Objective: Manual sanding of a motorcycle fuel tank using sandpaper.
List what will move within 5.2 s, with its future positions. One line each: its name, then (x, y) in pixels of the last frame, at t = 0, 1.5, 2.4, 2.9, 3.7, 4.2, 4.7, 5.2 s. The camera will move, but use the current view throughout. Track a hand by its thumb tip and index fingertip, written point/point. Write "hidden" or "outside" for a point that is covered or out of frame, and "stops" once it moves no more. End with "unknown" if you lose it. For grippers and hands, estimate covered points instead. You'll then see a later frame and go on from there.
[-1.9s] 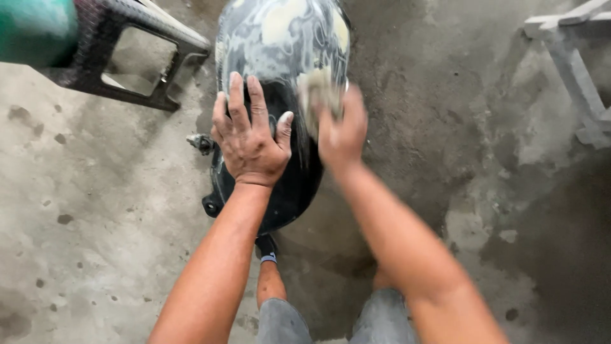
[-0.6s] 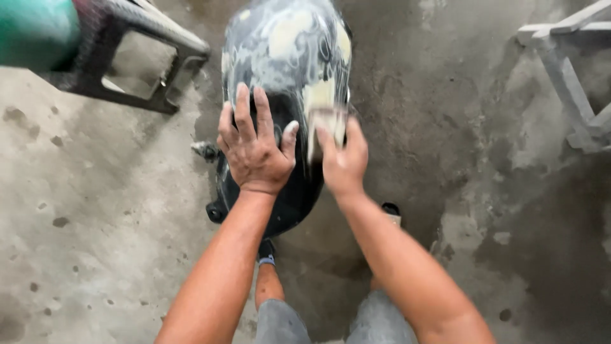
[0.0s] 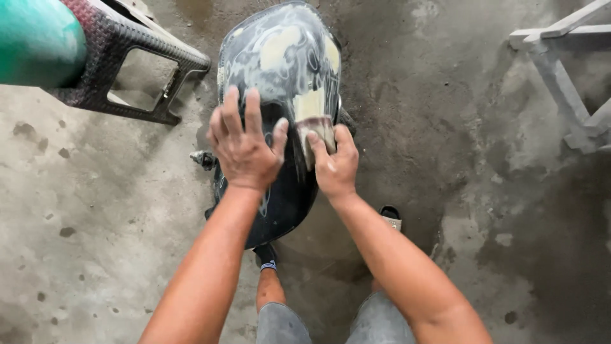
folded piece of sandpaper: (317, 137) (312, 50) (323, 86) (316, 115) (317, 82) (320, 121) (334, 81) (334, 56)
left hand: (283, 123)/(249, 91) (284, 118)/(252, 78) (286, 120)/(256, 82) stops
right hand: (313, 137)/(324, 144) (308, 62)/(317, 63) (316, 89)/(325, 84) (310, 117)/(315, 104) (317, 89)/(328, 74) (315, 115)/(319, 108) (324, 82)/(330, 79) (327, 74)/(333, 70)

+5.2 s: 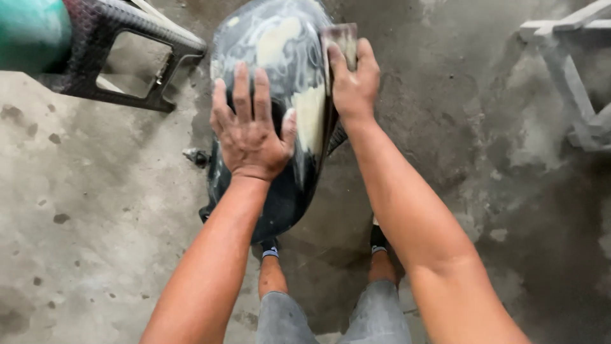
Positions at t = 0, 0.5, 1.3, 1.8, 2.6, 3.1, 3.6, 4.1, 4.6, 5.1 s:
folded piece of sandpaper: (341, 44) (323, 69) (322, 30) (325, 95) (321, 59) (318, 47) (318, 56) (316, 110) (312, 104) (322, 61)
right hand: (333, 64)/(339, 59) (316, 71)/(326, 67) (319, 47)/(325, 48) (303, 101)/(322, 92) (313, 66)/(312, 62) (306, 57)/(317, 66) (308, 66)/(319, 75) (310, 104)/(327, 109) (304, 104)/(309, 98) (309, 59)/(324, 70)

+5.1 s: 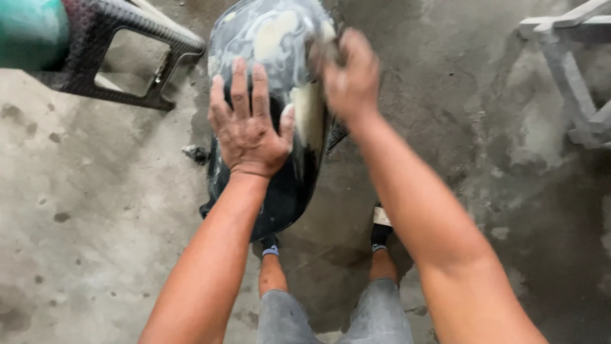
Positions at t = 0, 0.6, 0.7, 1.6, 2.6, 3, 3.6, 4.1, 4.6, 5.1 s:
folded piece of sandpaper: (327, 52) (323, 99) (322, 88) (337, 49) (314, 100) (330, 92) (332, 37) (327, 50) (313, 102) (318, 82)
right hand: (314, 49)/(329, 61) (313, 88)/(318, 84) (312, 87)/(321, 87) (321, 59)/(332, 72) (305, 94)/(315, 89) (321, 84)/(325, 76) (315, 40)/(322, 44) (315, 56)/(322, 65) (306, 87)/(313, 87) (310, 63)/(316, 59)

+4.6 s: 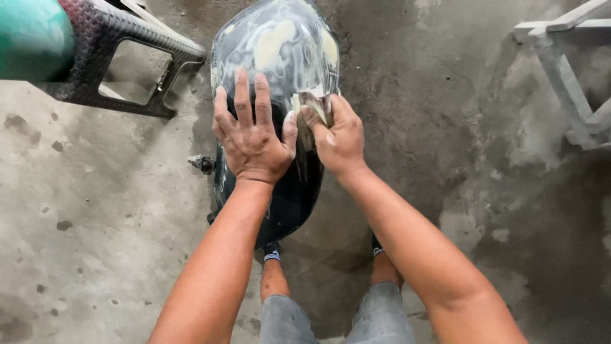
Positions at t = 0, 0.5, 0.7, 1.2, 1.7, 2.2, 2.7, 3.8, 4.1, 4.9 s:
folded piece of sandpaper: (316, 110) (320, 91) (325, 94) (324, 89) (332, 43) (317, 107) (326, 62) (342, 35) (331, 79) (338, 50)
right hand: (309, 96)/(315, 96) (313, 73)/(318, 69) (318, 95)/(322, 85) (312, 78)/(315, 76) (319, 42)/(323, 54) (308, 93)/(314, 81) (314, 59)/(320, 58) (330, 47)/(323, 52) (319, 85)/(321, 69) (318, 63)/(321, 56)

